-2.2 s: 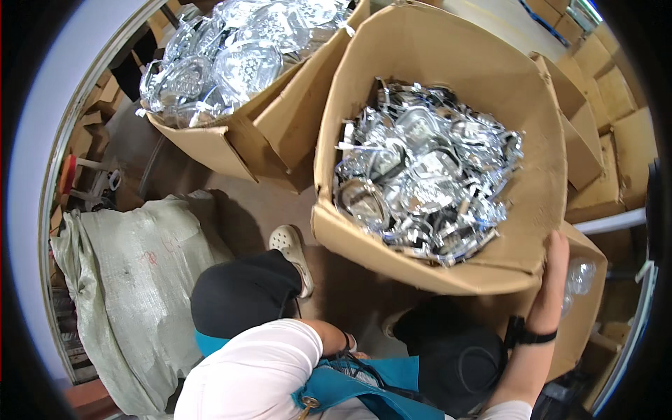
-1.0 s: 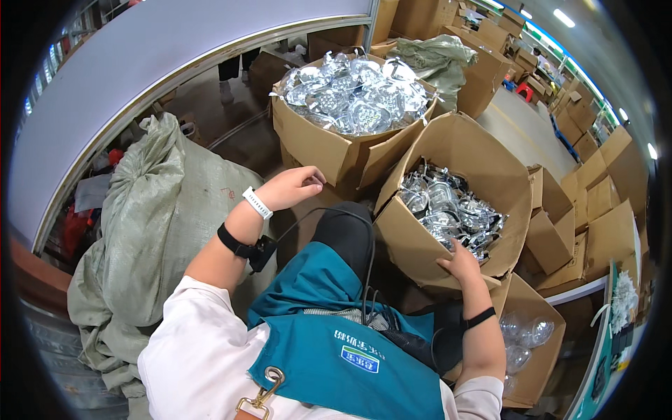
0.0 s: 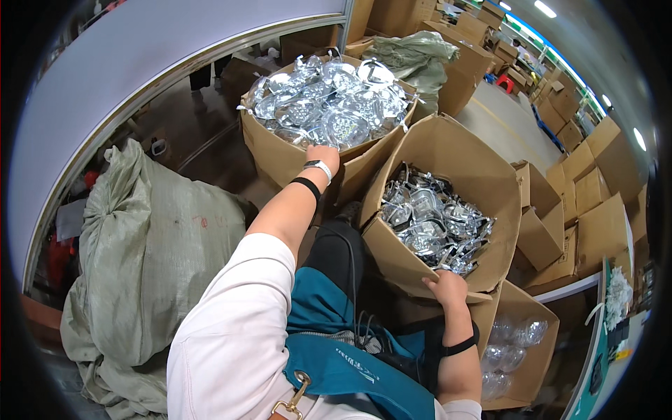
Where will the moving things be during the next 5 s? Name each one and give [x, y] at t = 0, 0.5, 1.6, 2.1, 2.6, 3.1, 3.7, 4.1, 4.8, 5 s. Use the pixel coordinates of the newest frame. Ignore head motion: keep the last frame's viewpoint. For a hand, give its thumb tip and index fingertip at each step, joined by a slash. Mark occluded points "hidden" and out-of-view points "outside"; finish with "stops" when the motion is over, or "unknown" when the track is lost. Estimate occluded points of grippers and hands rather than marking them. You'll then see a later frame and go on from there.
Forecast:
cardboard box full of assembled lamps: [328, 113] [323, 117] [324, 115] [308, 131] [319, 127] stops
left hand: [331, 155]/[332, 159] [329, 157]/[325, 159] [268, 150]/[264, 141] [241, 179]/[239, 171] [256, 204]/[254, 193] [334, 267]/[325, 267] [357, 197]/[356, 181] [381, 106]/[387, 100] [341, 80]/[343, 73] [332, 55]/[331, 51]
right hand: [424, 280]/[435, 281] [422, 281]/[433, 281] [313, 169]/[320, 163] [297, 202]/[298, 204] [344, 242]/[348, 202] [429, 287]/[439, 284] [431, 289]/[439, 287] [433, 298]/[440, 293] [435, 305]/[439, 295] [435, 306]/[439, 296]

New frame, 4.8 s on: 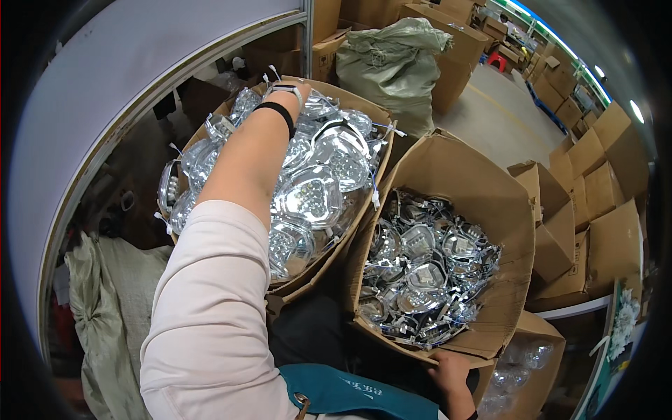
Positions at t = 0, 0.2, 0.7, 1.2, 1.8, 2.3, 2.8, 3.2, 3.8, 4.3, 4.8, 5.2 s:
half-full cardboard box of chrome reflectors: [441, 252] [443, 253] [442, 253] [434, 256] [426, 285] [434, 278] stops
chrome LED reflector with wire: hidden hidden hidden hidden hidden [370, 276] [365, 260] [401, 326] [445, 388] [392, 413] outside outside
clear plastic lamp cover: hidden hidden hidden hidden hidden hidden [469, 396] [472, 397] [446, 386] outside outside outside
left hand: [298, 107]/[300, 96] [279, 77]/[279, 69] [321, 138]/[319, 124] unknown
right hand: [427, 372]/[432, 360] [428, 372]/[433, 361] [425, 365]/[433, 360] [420, 358]/[430, 356] [393, 397]/[403, 396] [508, 385]/[511, 386] [462, 404]/[483, 389] [479, 397]/[501, 386] [490, 384]/[458, 359] outside/[413, 381] outside outside

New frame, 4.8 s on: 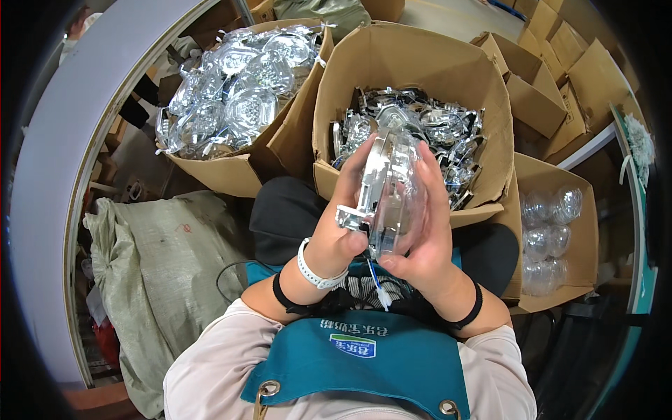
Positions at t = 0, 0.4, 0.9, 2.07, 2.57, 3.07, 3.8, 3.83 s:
chrome LED reflector with wire: [373, 189] [383, 200] [405, 229] [384, 161] [355, 177] [350, 182] [369, 206] [368, 205]
clear plastic lamp cover: [401, 194] [414, 200] [413, 241] [386, 163] [347, 184] [341, 188] [357, 208] [357, 208]
left hand: [361, 237]/[377, 145] [395, 261]/[375, 148] [411, 243]/[417, 202] [328, 148]/[356, 138] [322, 150]/[356, 148] [324, 163]/[353, 161] [328, 159]/[362, 170] [328, 160]/[362, 170]
right hand: [371, 263]/[419, 161] [403, 263]/[413, 157] [435, 185]/[422, 199] [394, 202]/[400, 169] [365, 226]/[386, 162] [362, 229]/[366, 178] [364, 237]/[373, 190] [363, 239]/[373, 192]

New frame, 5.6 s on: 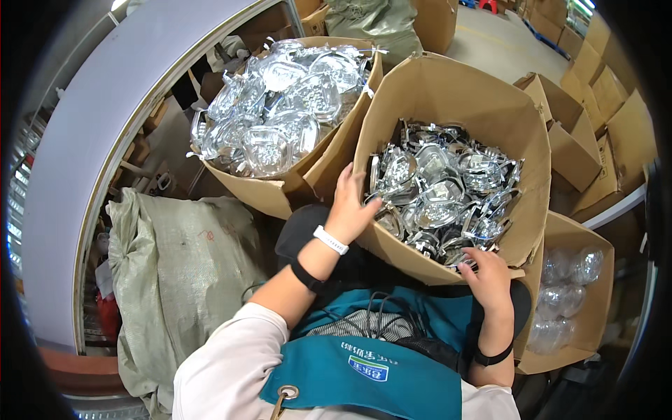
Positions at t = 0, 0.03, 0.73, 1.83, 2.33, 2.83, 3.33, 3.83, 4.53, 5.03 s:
clear plastic lamp cover: hidden hidden hidden hidden hidden hidden hidden hidden [512, 290] [509, 307]
left hand: [361, 193]/[346, 165] [369, 199]/[357, 172] [367, 199]/[369, 183] [367, 198]/[370, 183] [365, 198]/[369, 183] [365, 197]/[368, 183] [348, 195]/[352, 180] [431, 196]/[435, 182] [413, 232]/[413, 217] [432, 230]/[436, 214]
right hand: [463, 266]/[470, 251] [460, 266]/[467, 252] [462, 267]/[468, 251] [462, 267]/[468, 251] [462, 267]/[467, 251] [461, 266]/[467, 250] [498, 255]/[502, 242] [525, 313]/[537, 305] [504, 296]/[510, 284] [489, 301]/[500, 289]

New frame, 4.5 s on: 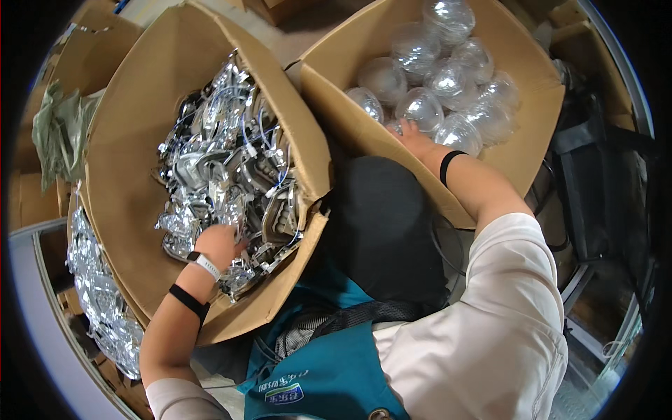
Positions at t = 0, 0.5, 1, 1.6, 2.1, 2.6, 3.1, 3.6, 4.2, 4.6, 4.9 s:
chrome LED reflector with wire: hidden [256, 208] [228, 219] [183, 377] [197, 369] outside outside outside [236, 387] [218, 382] [178, 376]
clear plastic lamp cover: [397, 132] [421, 131] [436, 76] [189, 379] [203, 344] [209, 398] outside outside [247, 392] [225, 385] [178, 375]
left hand: [245, 246]/[231, 234] [253, 220]/[238, 206] [214, 220]/[206, 217] [149, 383]/[127, 360] [254, 383]/[164, 357] outside/[143, 382] outside/[153, 392] outside/[198, 365] [255, 395]/[227, 381] [207, 409]/[206, 391] [160, 401]/[157, 381]
right hand: [396, 147]/[388, 129] [396, 150]/[393, 129] [428, 104]/[441, 42] [162, 378]/[135, 333] [186, 335]/[170, 327] outside/[173, 337] outside/[172, 406] [201, 412]/[186, 389] [203, 378]/[220, 362] [191, 348]/[203, 331] [204, 378]/[186, 336]

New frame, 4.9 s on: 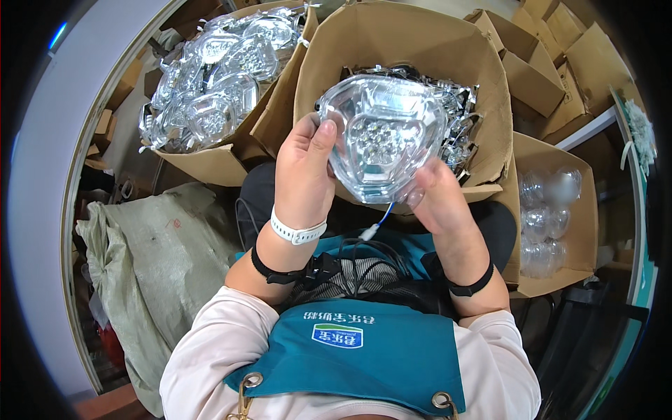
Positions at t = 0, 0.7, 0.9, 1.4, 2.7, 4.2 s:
chrome LED reflector with wire: [380, 139] [400, 129] [398, 131] [356, 171] [315, 135] [236, 13]
clear plastic lamp cover: [382, 139] [400, 129] [398, 131] [353, 182] [309, 143] [236, 11]
left hand: [323, 122]/[339, 118] [374, 161]/[372, 148] [382, 167]/[368, 150] [351, 160]/[333, 115] [266, 102]/[288, 114] [215, 2]/[218, 5]
right hand: [425, 160]/[395, 140] [446, 155]/[410, 134] [447, 156]/[410, 134] [375, 217]/[385, 156] [413, 187]/[413, 154] [413, 192]/[423, 185]

